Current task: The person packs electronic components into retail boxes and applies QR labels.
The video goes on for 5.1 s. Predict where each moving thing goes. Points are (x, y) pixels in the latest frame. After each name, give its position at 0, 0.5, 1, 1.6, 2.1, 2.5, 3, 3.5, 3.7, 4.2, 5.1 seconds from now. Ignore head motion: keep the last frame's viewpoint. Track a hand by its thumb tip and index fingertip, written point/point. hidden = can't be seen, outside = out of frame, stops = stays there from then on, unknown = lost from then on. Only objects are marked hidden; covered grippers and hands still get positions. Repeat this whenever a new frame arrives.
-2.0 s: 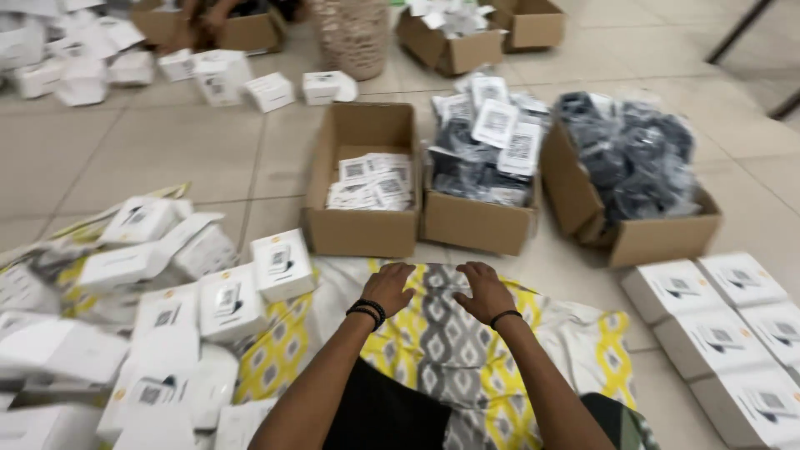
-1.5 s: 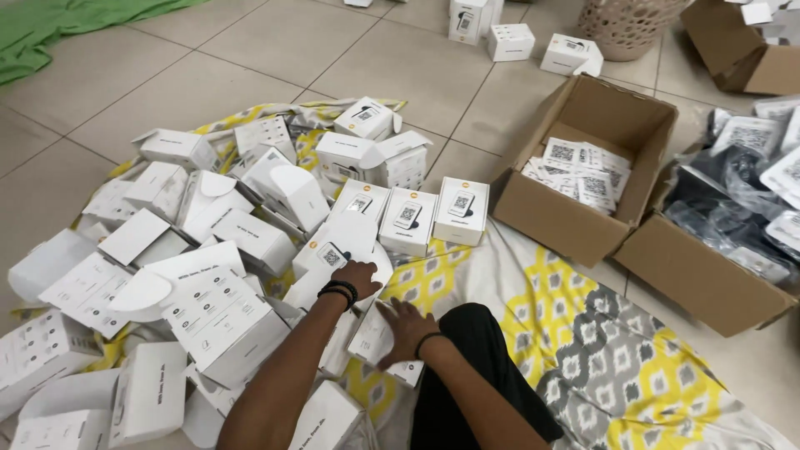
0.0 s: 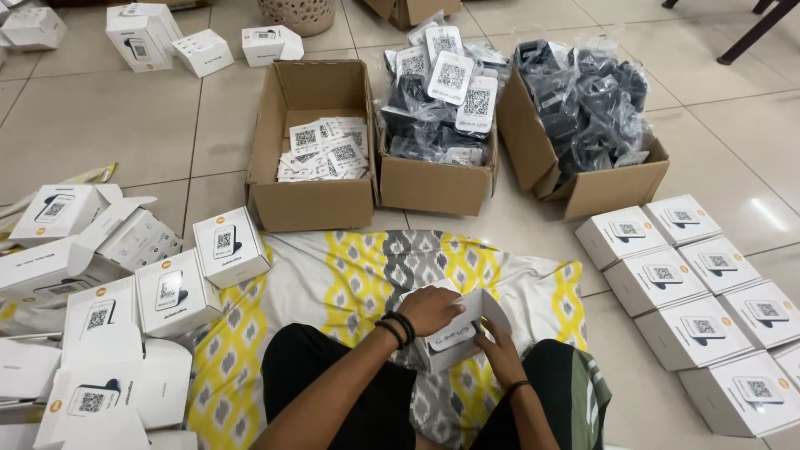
white retail box (first): (452, 333) (436, 324) (430, 324) (419, 289) (419, 289) (419, 289) (419, 289) (436, 317) (438, 319) (441, 312) (447, 320)
QR code card (first): hidden hidden hidden (334, 143) (342, 155) (335, 145) (439, 299) (443, 322) stops
left hand: (463, 312)/(453, 313) (427, 236)/(438, 217) (416, 322)/(419, 297) (304, 175)/(303, 166) (302, 174)/(302, 180) (311, 182)/(309, 176) (425, 299)/(412, 278) (406, 280)/(386, 268) (393, 245)/(396, 264) (416, 284)/(407, 250) (428, 326)/(408, 283)
right hand: (474, 340)/(479, 323) (452, 342)/(470, 319) (445, 330)/(467, 305) (343, 167)/(336, 159) (337, 190)/(333, 161) (362, 159)/(362, 153) (450, 323)/(467, 298) (456, 294)/(468, 279) (455, 243)/(451, 249) (470, 270)/(465, 245) (462, 305)/(457, 277)

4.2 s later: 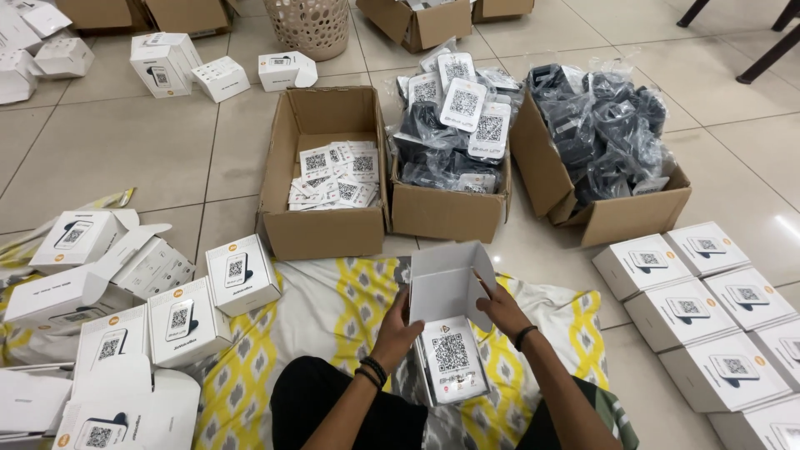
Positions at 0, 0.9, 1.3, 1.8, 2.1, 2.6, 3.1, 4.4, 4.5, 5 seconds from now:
white retail box (first): (449, 350) (456, 360) (457, 362) (459, 361) (455, 359) (455, 360) (448, 361) (436, 334) stops
left hand: (423, 323)/(414, 287) (435, 367)/(415, 322) (430, 382)/(414, 327) (452, 370)/(450, 343) (458, 376)/(462, 363) (458, 374)/(459, 363) (442, 395)/(457, 387) (407, 319)/(404, 315) (408, 317)/(403, 313) (418, 330)/(405, 301)
right hand: (479, 307)/(474, 279) (471, 345)/(466, 316) (469, 361)/(471, 326) (475, 388)/(477, 355) (479, 370)/(473, 367) (479, 376)/(476, 360) (529, 383)/(513, 363) (469, 322)/(472, 310) (468, 321)/(473, 304) (455, 334)/(467, 312)

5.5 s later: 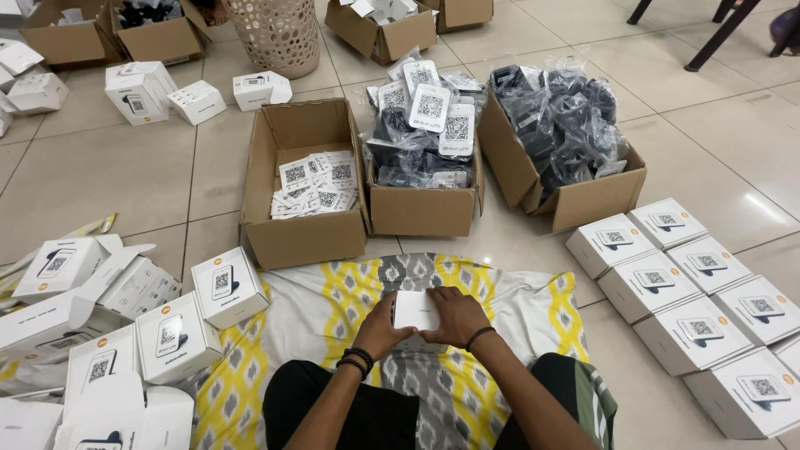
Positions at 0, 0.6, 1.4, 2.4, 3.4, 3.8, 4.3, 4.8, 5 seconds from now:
white retail box (first): (416, 318) (425, 312) (717, 209) (705, 218) stops
white retail box (second): hidden hidden hidden hidden outside outside (277, 348) (412, 334) (420, 331)
left hand: (415, 332)/(393, 292) (426, 331)/(409, 286) (641, 266)/(646, 234) (510, 272)/(514, 252) outside outside (259, 381)/(234, 351) (385, 336)/(382, 321) (402, 343)/(384, 325)
right hand: (422, 333)/(434, 287) (433, 337)/(445, 299) (701, 232)/(757, 203) (594, 239)/(613, 216) outside outside (347, 338)/(326, 326) (452, 362)/(439, 346) (450, 361)/(445, 349)

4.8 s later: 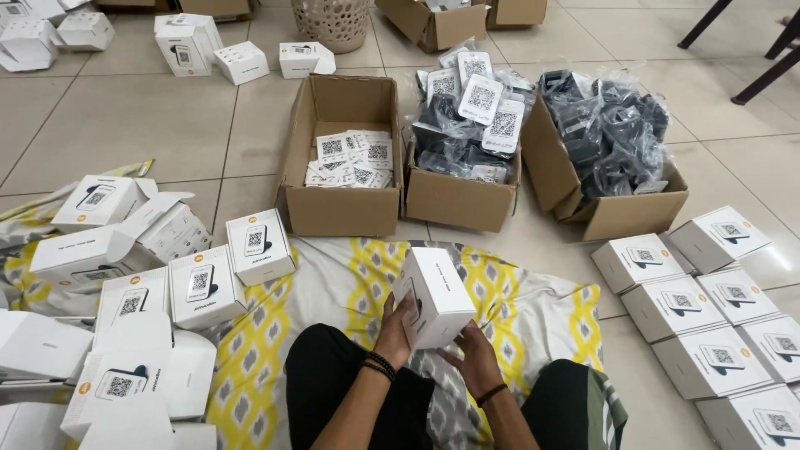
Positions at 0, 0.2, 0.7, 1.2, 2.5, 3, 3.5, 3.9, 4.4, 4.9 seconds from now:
white retail box (second): (432, 297) (439, 296) (433, 317) (436, 306) (471, 341) (458, 334) (458, 323) (451, 328) (450, 330) (454, 324)
left hand: (407, 295)/(403, 285) (420, 305)/(403, 289) (409, 313)/(398, 314) (431, 338)/(399, 294) (497, 286)/(484, 286) (486, 279)/(474, 276) (451, 227)/(462, 204) (426, 270)/(430, 259) (431, 272)/(430, 263) (447, 247)/(450, 231)
right hand: (465, 328)/(453, 314) (464, 327)/(458, 318) (443, 351)/(438, 334) (450, 344)/(455, 326) (489, 352)/(509, 346) (480, 344)/(493, 329) (457, 352)/(450, 341) (441, 365)/(442, 340) (428, 375)/(432, 357) (441, 321)/(447, 308)

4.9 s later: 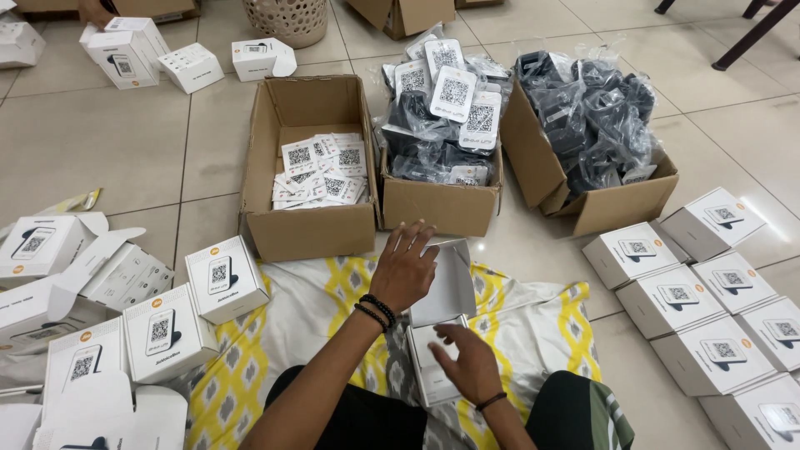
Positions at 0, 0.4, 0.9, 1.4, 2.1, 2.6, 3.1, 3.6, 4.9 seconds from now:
QR speaker device in plastic bag: (452, 94) (452, 94) (451, 89) (498, 132) (464, 380) (478, 387) (487, 412) (481, 384) (471, 385)
left hand: (432, 268)/(433, 250) (438, 233)/(435, 221) (422, 208)/(422, 198) (447, 209)/(428, 172) (456, 345)/(455, 331) (450, 338)/(446, 336) (461, 332)/(449, 323) (459, 360)/(442, 373) (442, 335)/(442, 342)
right hand: (432, 349)/(438, 332) (482, 151)/(478, 149) (465, 115)/(468, 118) (514, 182)/(511, 171) (487, 342)/(484, 319) (521, 354)/(517, 349) (492, 403)/(495, 367) (484, 335)/(473, 336) (475, 330)/(481, 319)

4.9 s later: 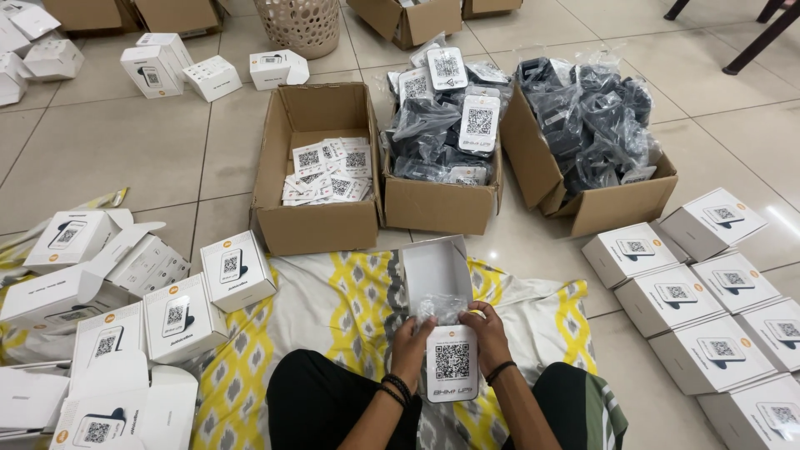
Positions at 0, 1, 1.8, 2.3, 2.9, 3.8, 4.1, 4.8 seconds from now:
QR speaker device in plastic bag: (451, 361) (449, 349) (438, 346) (444, 343) (443, 334) (443, 334) (443, 334) hidden
QR code card (second): (340, 188) (340, 188) (340, 188) (340, 188) (340, 188) (339, 173) (394, 198) (451, 337)
left hand: (430, 319)/(431, 327) (432, 337)/(418, 342) (422, 339)/(403, 320) (421, 342)/(405, 321) (320, 210)/(315, 201) (323, 210)/(316, 209) (363, 260)/(356, 240) (447, 348)/(419, 310)
right hand: (463, 316)/(469, 307) (456, 322)/(462, 317) (447, 316)/(464, 310) (461, 358)/(478, 333) (336, 201)/(338, 195) (348, 168)/(352, 176) (426, 223)/(427, 226) (459, 364)/(474, 344)

